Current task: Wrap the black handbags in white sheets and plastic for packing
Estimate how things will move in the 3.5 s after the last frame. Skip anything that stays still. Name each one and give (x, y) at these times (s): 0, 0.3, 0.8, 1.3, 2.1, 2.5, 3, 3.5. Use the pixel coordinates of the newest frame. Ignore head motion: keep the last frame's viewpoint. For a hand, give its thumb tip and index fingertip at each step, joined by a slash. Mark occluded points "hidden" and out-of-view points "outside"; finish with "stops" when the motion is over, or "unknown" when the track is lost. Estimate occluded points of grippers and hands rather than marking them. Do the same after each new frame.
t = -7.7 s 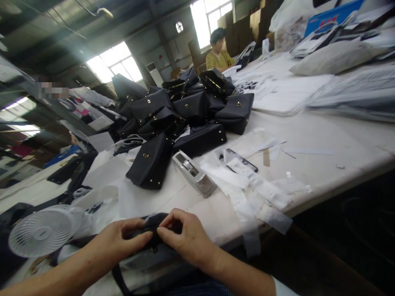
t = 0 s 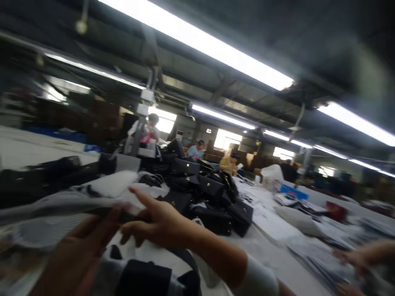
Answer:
black leather strap: (93, 207) (87, 233) (94, 204) (149, 208) (151, 197) (162, 213) (173, 225) (158, 232)
translucent plastic strap sleeve: (62, 206) (18, 287) (14, 204) (118, 193) (142, 192) (160, 211) (171, 223) (155, 228)
left hand: (125, 210)/(121, 209) (128, 224)/(129, 216) (62, 198)/(57, 202) (120, 188)/(123, 184) (147, 192)/(133, 168) (179, 215)/(161, 190) (173, 218)/(165, 194) (150, 212)/(154, 201)
right hand: (115, 234)/(123, 187) (120, 217)/(120, 204) (126, 195)/(130, 215) (165, 211)/(166, 222) (186, 256)/(179, 216) (194, 252)/(181, 220) (197, 278)/(194, 271) (198, 288)/(182, 260)

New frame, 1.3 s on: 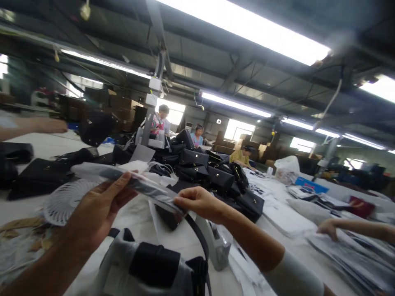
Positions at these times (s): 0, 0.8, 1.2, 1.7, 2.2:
black leather strap: (157, 196) (159, 186) (171, 202) (182, 213) (168, 219)
translucent plastic strap sleeve: (127, 180) (150, 181) (169, 200) (180, 211) (164, 215)
left hand: (130, 176)/(132, 172) (155, 181)/(141, 157) (187, 204)/(170, 179) (182, 207)/(174, 183) (159, 200)/(163, 190)
right hand: (172, 199)/(175, 210) (194, 244)/(188, 205) (202, 241)/(190, 209) (206, 265)/(203, 257) (207, 274)/(191, 245)

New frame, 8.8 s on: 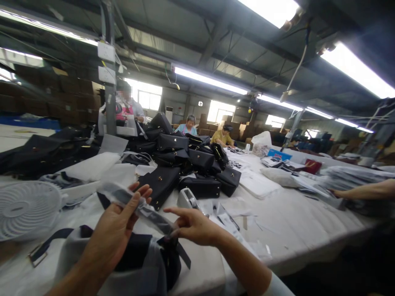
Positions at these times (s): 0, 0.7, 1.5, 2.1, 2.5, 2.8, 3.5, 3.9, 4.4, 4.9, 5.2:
black leather strap: (127, 198) (89, 197) (46, 198) (40, 225) (32, 222) (48, 205) (54, 197) (56, 193) (94, 179) (119, 187) (121, 186)
translucent plastic strap sleeve: (142, 209) (99, 210) outside stops
black handbag partly wrapped in white sheet: (127, 261) (127, 261) (127, 261) (94, 254) (56, 254) (49, 256) outside stops
left hand: (135, 192)/(135, 180) (52, 180)/(56, 169) (78, 206)/(103, 199) (13, 256)/(33, 244) outside/(15, 217) (21, 216)/(26, 200) outside (61, 207)/(75, 194) (87, 206)/(101, 193) (102, 209)/(115, 199) (100, 211)/(115, 201)
right hand: (169, 237)/(163, 211) (152, 228)/(161, 235) outside (28, 221)/(59, 234) (21, 218)/(59, 225) (1, 207)/(42, 203) (34, 212)/(47, 211) (35, 202)/(40, 203) (94, 140)/(105, 146) (107, 171)/(116, 180) (123, 165)/(128, 174)

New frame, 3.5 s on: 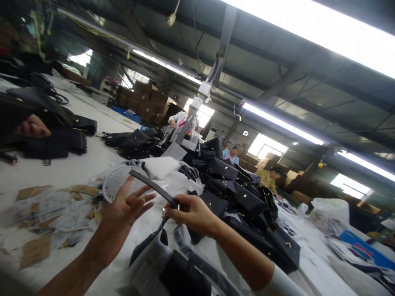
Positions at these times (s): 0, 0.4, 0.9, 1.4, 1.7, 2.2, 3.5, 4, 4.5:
black leather strap: (173, 202) (174, 199) (199, 200) (209, 215) (213, 216) (208, 218) (203, 221) (204, 222) (206, 225)
left hand: (149, 196)/(141, 178) (174, 214)/(175, 201) (185, 220)/(188, 209) (193, 230)/(196, 220) (194, 233)/(200, 225) (195, 243)/(196, 242) (192, 228)/(189, 229) (191, 229)/(187, 229) (190, 230)/(185, 228)
right hand: (166, 212)/(164, 211) (170, 205)/(167, 204) (222, 174)/(217, 176) (213, 200)/(205, 205) (225, 198)/(215, 204) (230, 190)/(221, 196) (197, 219)/(194, 219) (196, 219)/(193, 221) (186, 228)/(182, 227)

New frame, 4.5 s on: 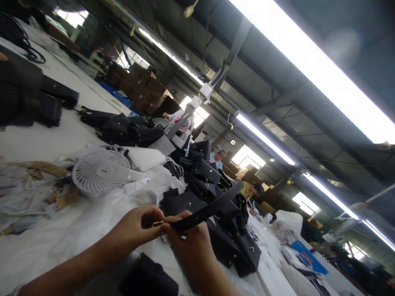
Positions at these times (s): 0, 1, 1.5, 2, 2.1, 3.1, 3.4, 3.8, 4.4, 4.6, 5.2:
black leather strap: (185, 223) (146, 201) (157, 215) (165, 199) (166, 199) (156, 216) (157, 216) (144, 219) (133, 212) (128, 213) (148, 186)
left hand: (168, 227)/(163, 224) (167, 218)/(163, 216) (164, 218)/(165, 214) (164, 228)/(164, 215) (161, 223)/(162, 212) (160, 222)/(163, 207) (154, 218)/(158, 202) (140, 226)/(146, 213) (82, 220)/(88, 211) (61, 218)/(63, 215) (102, 182)/(124, 190)
right hand: (164, 224)/(160, 222) (162, 208)/(155, 175) (91, 287)/(78, 295) (172, 196)/(169, 221) (177, 196)/(176, 214) (158, 228)/(161, 213) (157, 229)/(156, 208) (149, 225)/(149, 205) (159, 221)/(155, 208) (160, 219)/(154, 209) (156, 213)/(154, 200)

